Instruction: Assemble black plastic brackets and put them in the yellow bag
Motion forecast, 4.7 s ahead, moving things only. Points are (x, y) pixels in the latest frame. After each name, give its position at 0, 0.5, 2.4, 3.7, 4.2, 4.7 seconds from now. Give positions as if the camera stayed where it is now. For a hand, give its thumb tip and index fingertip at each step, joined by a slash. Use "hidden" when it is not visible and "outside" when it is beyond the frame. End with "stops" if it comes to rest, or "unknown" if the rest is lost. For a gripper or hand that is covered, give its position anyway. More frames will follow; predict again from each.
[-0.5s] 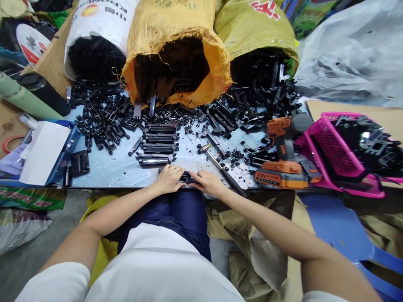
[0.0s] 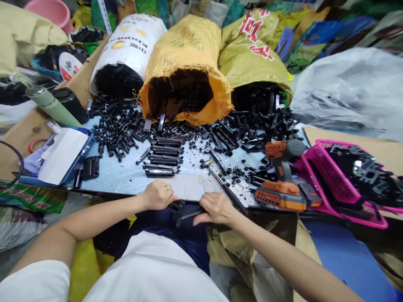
orange cordless drill: (283, 172) (283, 172) (283, 172) hidden hidden (172, 119)
black plastic bracket: (178, 206) (179, 233) hidden hidden hidden hidden
left hand: (180, 202)/(171, 201) (159, 227)/(185, 206) (165, 191)/(163, 176) (185, 153)/(175, 144) stops

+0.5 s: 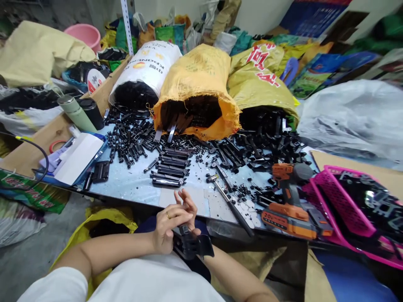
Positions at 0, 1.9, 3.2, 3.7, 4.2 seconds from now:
orange cordless drill: (291, 197) (291, 197) hidden hidden (184, 132)
left hand: (169, 233)/(193, 216) (171, 199)/(170, 184) (193, 164)/(183, 154) stops

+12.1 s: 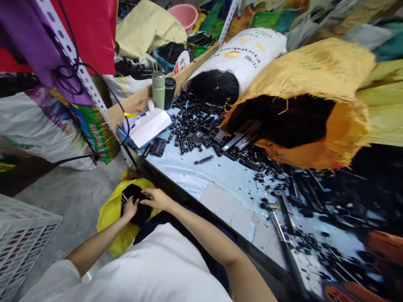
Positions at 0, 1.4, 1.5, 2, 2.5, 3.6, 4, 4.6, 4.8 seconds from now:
black plastic bracket: hidden (241, 201) (236, 199) (243, 201) (234, 215) (225, 201) (238, 208) stops
narrow black plastic strip: hidden hidden hidden hidden hidden (306, 237) (305, 241) (322, 247) (322, 247)
small black plastic lever: hidden (220, 182) (224, 185) (239, 196) hidden hidden (220, 208) (220, 203) (219, 205)
right hand: (144, 203)/(143, 190) (240, 187)/(246, 184) (239, 185)/(236, 178) (241, 205)/(243, 190) (276, 198)/(279, 195) (258, 228)/(257, 225) (270, 225)/(268, 219) (273, 202)/(271, 201) (267, 216)/(266, 217)

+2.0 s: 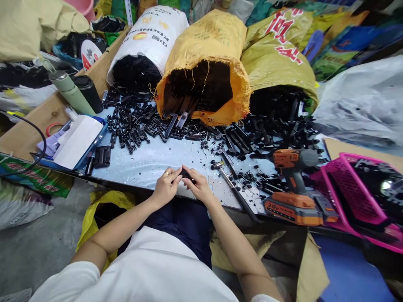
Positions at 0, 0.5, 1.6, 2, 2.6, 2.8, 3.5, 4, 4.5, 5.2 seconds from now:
black plastic bracket: (186, 175) (189, 188) (179, 180) (191, 181) (190, 178) (190, 179) (192, 181) (190, 181) (184, 180) (192, 183)
narrow black plastic strip: hidden hidden (218, 187) (221, 189) (224, 191) (224, 191) (224, 191) (224, 191) (224, 191) (208, 194)
small black plastic lever: (180, 173) hidden hidden (178, 189) (176, 184) (177, 186) hidden hidden hidden hidden
left hand: (179, 177)/(184, 168) (186, 182)/(193, 174) (196, 195)/(194, 183) (208, 146)/(206, 144) (177, 169)/(176, 166) (177, 173)/(177, 169) (194, 191)/(194, 179) (201, 193)/(201, 182) (182, 188)/(177, 191) (193, 192)/(193, 182)
right hand: (184, 180)/(182, 165) (213, 158)/(215, 155) (205, 191)/(206, 188) (215, 182)/(214, 178) (210, 163)/(210, 163) (208, 177)/(209, 178) (209, 184)/(207, 183) (206, 195)/(203, 183) (179, 184)/(175, 172) (208, 198)/(217, 196)

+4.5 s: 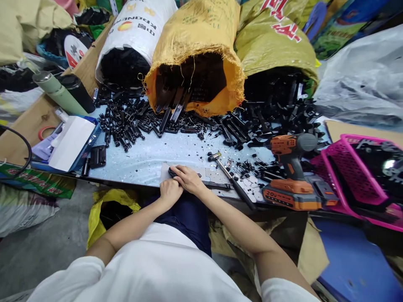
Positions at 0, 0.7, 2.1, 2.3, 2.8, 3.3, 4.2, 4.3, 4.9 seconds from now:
black plastic bracket: (179, 174) (188, 177) (171, 142) stops
black plastic bracket: hidden hidden (176, 114) (183, 127) (192, 174) (191, 168) (187, 165) (186, 165) (177, 168)
narrow black plastic strip: (215, 185) (201, 186) hidden hidden hidden hidden hidden hidden hidden
small black plastic lever: hidden hidden hidden hidden (171, 167) (180, 163) hidden hidden hidden
left hand: (178, 183)/(174, 185) (189, 186)/(189, 175) (141, 127)/(143, 125) (144, 129)/(144, 126) (165, 169)/(170, 168) (180, 167)/(182, 156) (178, 162)/(180, 150) (179, 161)/(182, 150) (176, 172)/(184, 172)
right hand: (175, 179)/(170, 167) (204, 190)/(214, 187) (177, 120)/(175, 112) (181, 122)/(181, 117) (195, 179)/(193, 169) (189, 164)/(185, 152) (186, 164)/(186, 149) (185, 166)/(186, 150) (206, 120)/(205, 117)

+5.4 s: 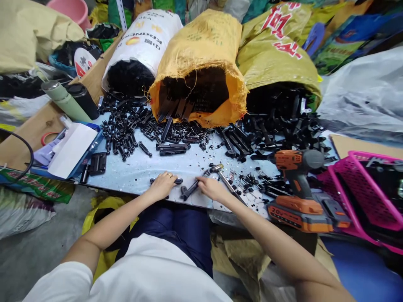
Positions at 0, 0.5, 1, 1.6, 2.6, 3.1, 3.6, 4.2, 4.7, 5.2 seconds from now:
black plastic bracket: (166, 181) (166, 182) (164, 182) (164, 179) (164, 178) (166, 184) (180, 186) (177, 183) (179, 183) (183, 187)
narrow black plastic strip: (192, 188) (186, 192) (185, 192) (184, 187) (186, 189) (186, 190) (196, 196) (202, 196) (202, 196) hidden
left hand: (176, 184)/(178, 178) (183, 198)/(182, 180) (182, 198)/(179, 178) (180, 194)/(178, 176) (202, 189)/(201, 169) (183, 196)/(181, 182) (204, 149)/(208, 148) (166, 168)/(168, 166) (161, 181)/(168, 178) (181, 193)/(185, 182)
right hand: (200, 182)/(195, 179) (194, 196)/(198, 192) (193, 195)/(197, 192) (193, 191)/(198, 187) (192, 186)/(195, 183) (196, 193)/(200, 190) (204, 196)/(207, 192) (236, 168)/(235, 169) (203, 180)/(202, 177) (194, 191)/(190, 187)

